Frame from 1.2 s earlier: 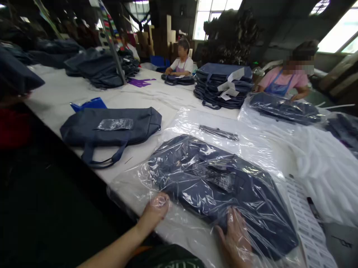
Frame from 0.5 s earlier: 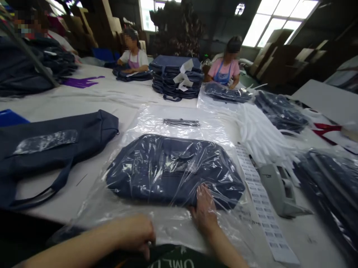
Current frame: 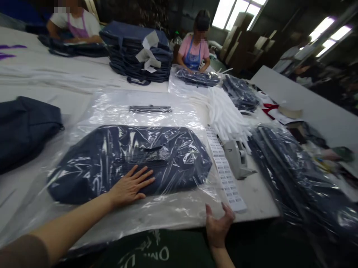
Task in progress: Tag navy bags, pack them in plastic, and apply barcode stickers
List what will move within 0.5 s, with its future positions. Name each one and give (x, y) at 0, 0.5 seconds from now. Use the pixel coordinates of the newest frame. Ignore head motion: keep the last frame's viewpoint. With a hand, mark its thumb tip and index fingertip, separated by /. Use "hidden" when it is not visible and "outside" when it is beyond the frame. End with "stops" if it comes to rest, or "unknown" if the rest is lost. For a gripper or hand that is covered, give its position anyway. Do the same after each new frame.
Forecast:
left hand: (147, 198)/(155, 180) (143, 197)/(154, 189)
right hand: (207, 203)/(223, 199) (236, 213)/(235, 214)

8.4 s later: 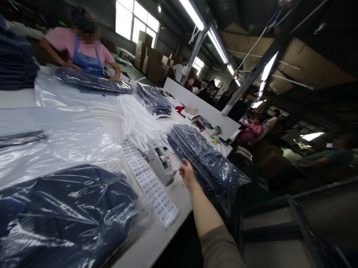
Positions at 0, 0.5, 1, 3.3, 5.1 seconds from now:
navy bag in clear plastic sleeve: (56, 223) (56, 223) outside hidden hidden
right hand: (178, 166)/(180, 162) (177, 181)/(182, 183) outside (3, 214)/(53, 182) (102, 260)/(108, 231)

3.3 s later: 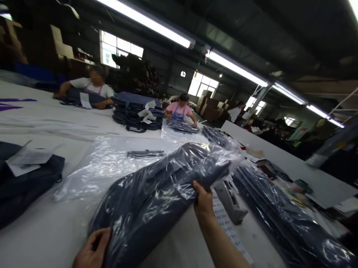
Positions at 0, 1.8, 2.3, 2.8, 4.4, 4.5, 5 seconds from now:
navy bag in clear plastic sleeve: (159, 197) (101, 257) (112, 246) stops
white barcode sticker sheet: (227, 223) (227, 223) (226, 208) (226, 205) (223, 202) (228, 207) (223, 211)
right hand: (194, 181)/(198, 177) (194, 247)/(195, 228) (243, 242)/(242, 229) (248, 249)/(245, 246) (251, 234)/(248, 234) (250, 236)/(247, 236) (245, 247)/(249, 252)

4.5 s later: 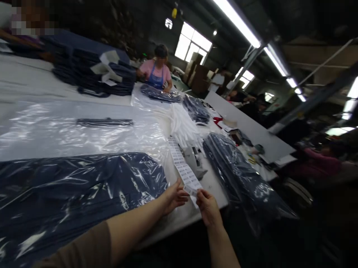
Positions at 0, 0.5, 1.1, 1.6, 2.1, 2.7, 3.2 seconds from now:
small white barcode sticker: hidden hidden (202, 198) (201, 185) (90, 183) (84, 189) (86, 191)
left hand: (182, 177)/(188, 190) (186, 200)/(186, 194) (189, 223)/(192, 210) (188, 243)/(188, 244) (69, 247)/(85, 243) (63, 205)/(77, 195) (72, 206)/(85, 193)
right hand: (199, 191)/(198, 191) (199, 197)/(201, 200) (202, 195)/(204, 196) (198, 185)/(199, 181) (93, 183)/(103, 172) (90, 188)/(98, 178) (93, 190)/(98, 182)

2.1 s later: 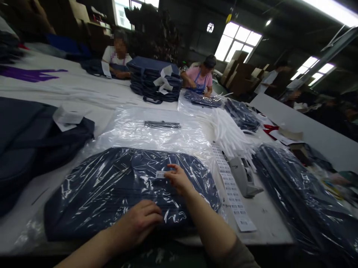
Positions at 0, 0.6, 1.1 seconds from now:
small white barcode sticker: (161, 174) (155, 177) (155, 179)
left hand: (156, 220)/(164, 221) (145, 186)/(152, 181) (149, 189)/(154, 181)
right hand: (164, 175)/(168, 167) (158, 178)/(162, 171) (159, 180)/(161, 174)

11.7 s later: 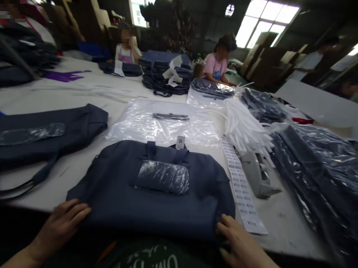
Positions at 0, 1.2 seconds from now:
navy bag with white tag: (157, 190) (168, 196)
right hand: (224, 242)/(214, 233) (184, 243)/(172, 219)

